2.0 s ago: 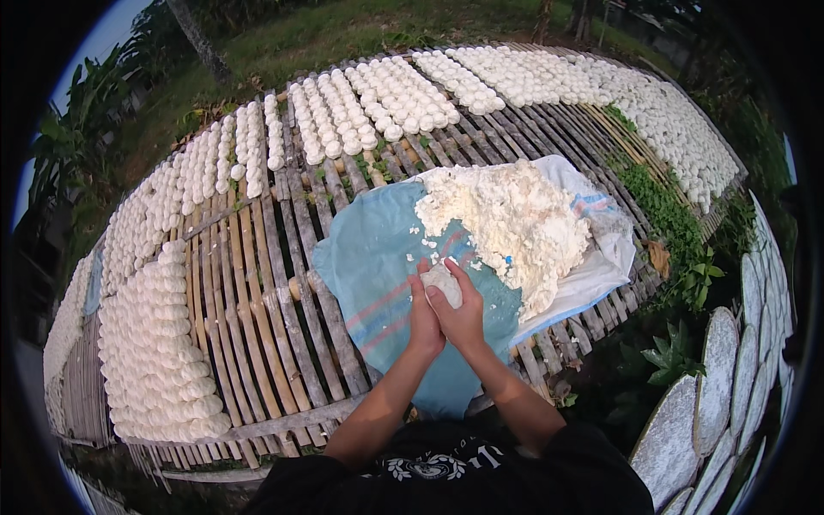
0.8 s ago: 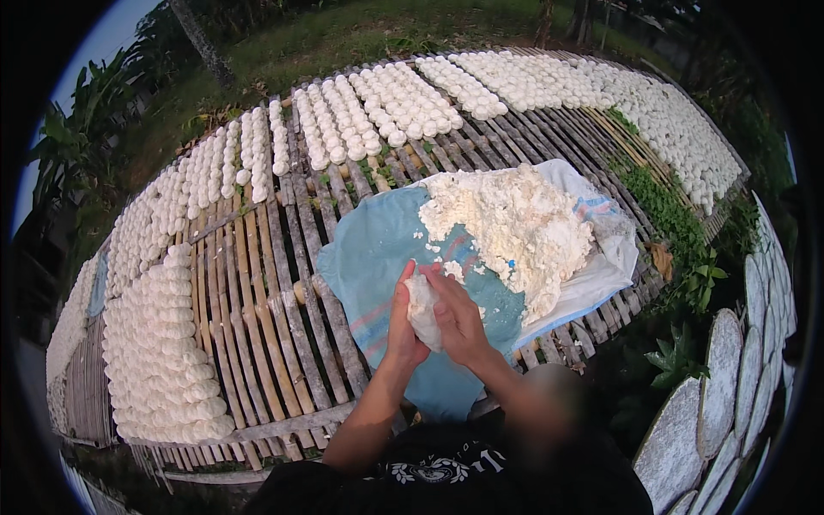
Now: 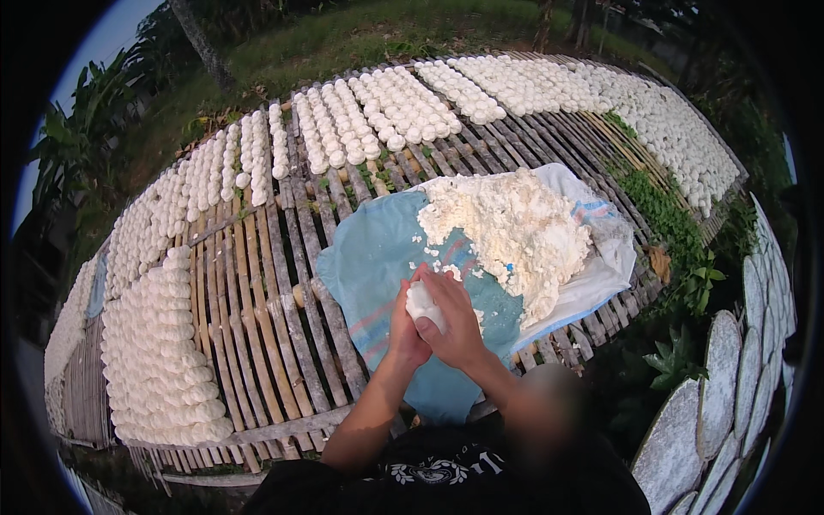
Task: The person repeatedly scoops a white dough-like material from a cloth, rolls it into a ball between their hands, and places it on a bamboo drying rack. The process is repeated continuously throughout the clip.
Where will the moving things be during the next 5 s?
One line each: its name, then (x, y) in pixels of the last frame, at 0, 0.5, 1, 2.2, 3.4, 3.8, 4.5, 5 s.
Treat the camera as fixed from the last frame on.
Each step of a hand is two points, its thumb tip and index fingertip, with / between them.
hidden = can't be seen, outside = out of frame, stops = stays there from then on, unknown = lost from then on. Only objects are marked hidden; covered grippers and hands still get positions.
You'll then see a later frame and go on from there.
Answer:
white dough ball: (424, 305) (424, 301) (429, 315) (432, 298) (414, 345) (374, 351) (227, 385) (200, 345)
left hand: (400, 279)/(425, 265) (393, 279)/(418, 268) (399, 291)/(421, 284) (387, 276)/(423, 258) (365, 317)/(400, 296) (339, 324)/(378, 306) (230, 360)/(243, 346) (198, 385)/(208, 376)
right hand: (413, 316)/(431, 272) (406, 306)/(424, 268) (419, 304)/(427, 279) (418, 298)/(426, 265) (394, 344)/(406, 306) (355, 349)/(367, 320) (224, 402)/(225, 363) (205, 345)/(210, 334)

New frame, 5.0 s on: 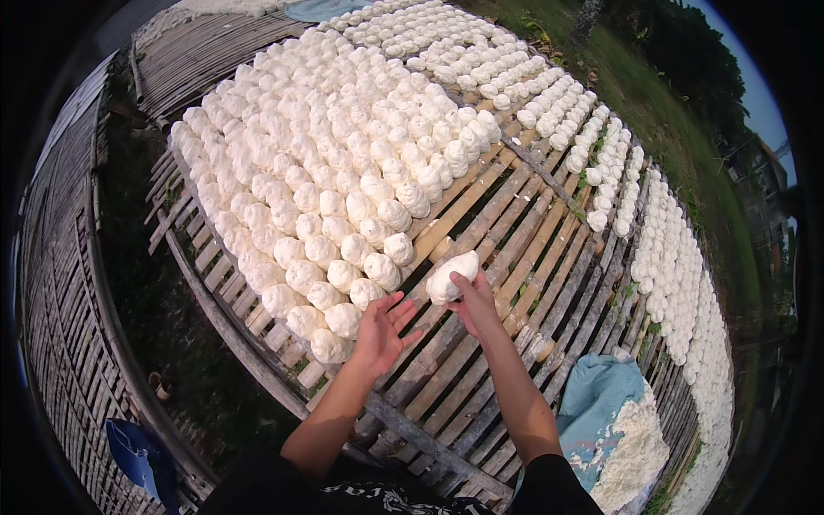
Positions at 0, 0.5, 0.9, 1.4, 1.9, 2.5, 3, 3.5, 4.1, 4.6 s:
white dough ball: (452, 278) (416, 229) (416, 229) hidden hidden hidden hidden hidden hidden hidden
white dough ball: hidden hidden hidden hidden hidden (598, 445) (584, 448) (600, 461) (567, 481) (538, 477)
left hand: (385, 298)/(402, 297) (358, 329)/(375, 328) (406, 357)/(419, 364) (512, 440)/(515, 445) (541, 442)/(541, 446) (534, 448)/(535, 454) (531, 445)/(534, 451) (569, 464)/(561, 463) (572, 463)/(574, 474) (550, 460)/(552, 463)
right hand: (449, 278)/(455, 264) (417, 240)/(438, 214) (487, 326)/(505, 303) (613, 457)/(624, 454) (597, 446)/(612, 443) (589, 446)/(602, 447) (571, 456)/(599, 437) (599, 467)/(604, 455) (572, 481)/(579, 471) (561, 458)/(571, 453)

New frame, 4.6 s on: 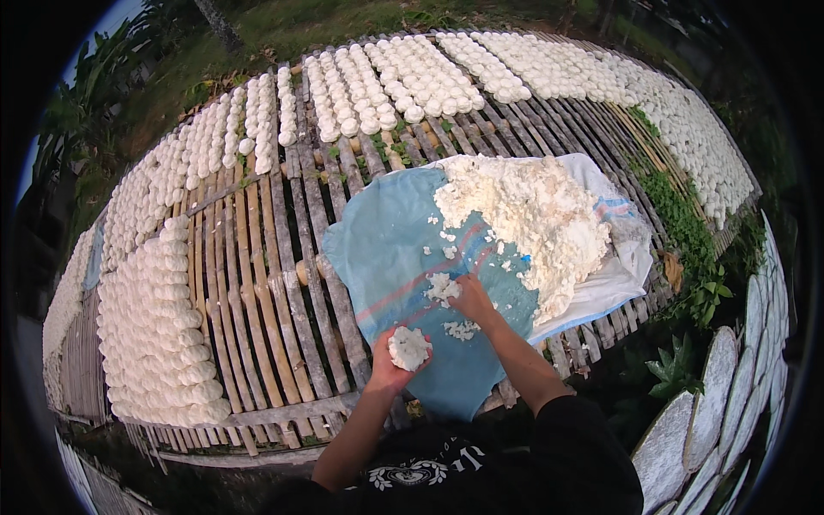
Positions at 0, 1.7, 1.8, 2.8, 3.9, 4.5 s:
white dough ball: (408, 348) (466, 319) (465, 320) (465, 320) (444, 325) (447, 327)
left hand: (392, 328)/(404, 325) (419, 295)/(449, 277) (421, 293)/(452, 277) (426, 281)/(455, 258) (407, 287)/(446, 262) (402, 290)/(439, 263)
right hand: (450, 301)/(457, 285) (461, 306)/(468, 282) (461, 308)/(472, 283) (456, 313)/(467, 275) (449, 315)/(454, 281) (440, 320)/(456, 287)

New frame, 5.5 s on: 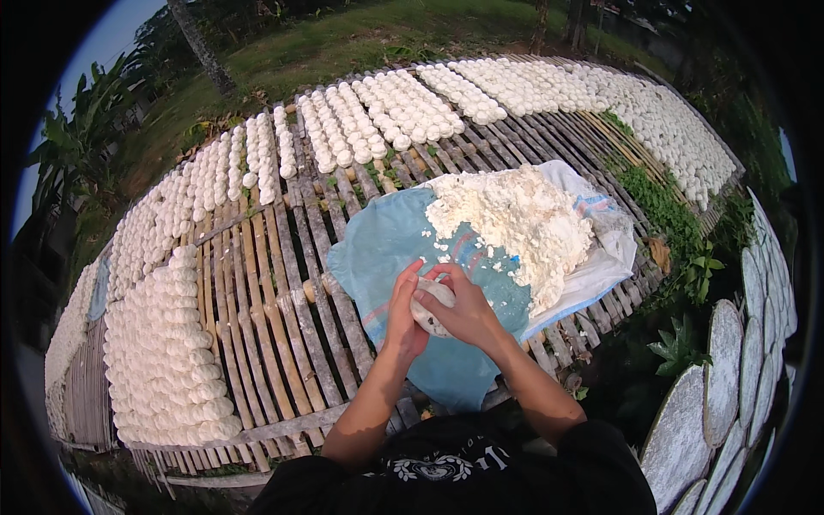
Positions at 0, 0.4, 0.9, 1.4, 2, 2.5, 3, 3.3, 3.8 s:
white dough ball: (433, 308) (404, 314) (290, 353) (215, 335) (199, 325) (199, 325) hidden hidden hidden
left hand: (407, 275)/(420, 263) (369, 297)/(393, 284) (286, 342)/(297, 326) (232, 388)/(245, 376) (244, 420)/(249, 413) (261, 398)/(270, 397) (369, 372)/(373, 373) (351, 360)/(357, 362) (353, 347)/(357, 347)
right hand: (418, 297)/(434, 271) (385, 324)/(405, 272) (286, 380)/(283, 326) (219, 342)/(221, 326) (211, 329)/(204, 307) (327, 316)/(320, 301) (447, 230)/(452, 211) (433, 223)/(439, 201) (429, 246)/(435, 224)

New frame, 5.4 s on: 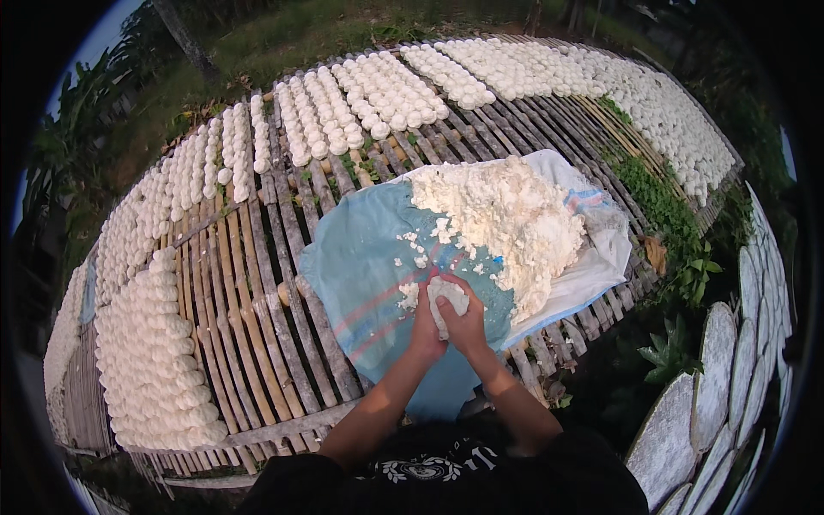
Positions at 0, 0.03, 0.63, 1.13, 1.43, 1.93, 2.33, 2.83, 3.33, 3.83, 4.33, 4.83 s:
white dough ball: (447, 301) (446, 300) (433, 297) (419, 324) (394, 342) (374, 334) (395, 317) (421, 301) (417, 319) (402, 317) (419, 324) (428, 325)
left hand: (414, 284)/(439, 275) (415, 284)/(439, 274) (402, 280)/(434, 274) (404, 303)/(433, 303) (370, 325)/(396, 323) (350, 321)/(374, 318) (374, 295)/(406, 287) (381, 294)/(408, 273) (385, 281)/(415, 270) (380, 283)/(409, 279) (410, 289)/(434, 290) (404, 285)/(435, 283)
right hand: (436, 302)/(445, 273) (435, 300)/(445, 273) (427, 303)/(442, 270) (423, 320)/(431, 293) (410, 306)/(411, 294) (425, 293)/(428, 287) (417, 298)/(422, 278) (415, 294)/(420, 274) (411, 288)/(416, 276) (402, 299)/(403, 282) (405, 316)/(410, 294) (428, 307)/(426, 292)

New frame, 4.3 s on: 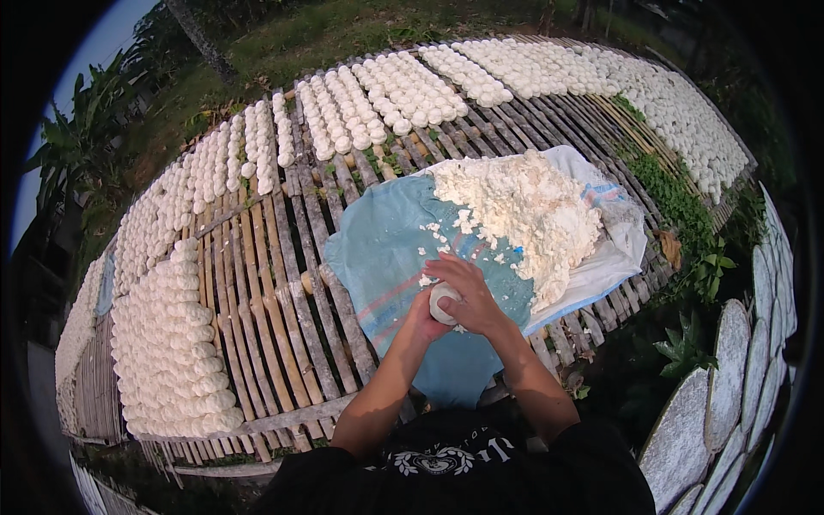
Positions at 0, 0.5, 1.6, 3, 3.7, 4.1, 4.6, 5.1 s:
white dough ball: (444, 304) (453, 303) (422, 319) (190, 295) (187, 298) hidden hidden hidden
left hand: (433, 275)/(457, 276) (429, 269)/(458, 268) (397, 286)/(427, 271) (218, 378)/(225, 371) (231, 376)/(239, 370) (302, 369)/(307, 368) (344, 360)/(351, 361) (341, 370)/(349, 368)
right hand: (430, 297)/(435, 276) (452, 289)/(450, 276) (428, 288)/(427, 256) (198, 300)/(199, 285) (216, 302)/(220, 287) (492, 251)/(509, 237) (496, 252)/(514, 228) (480, 250)/(504, 231)

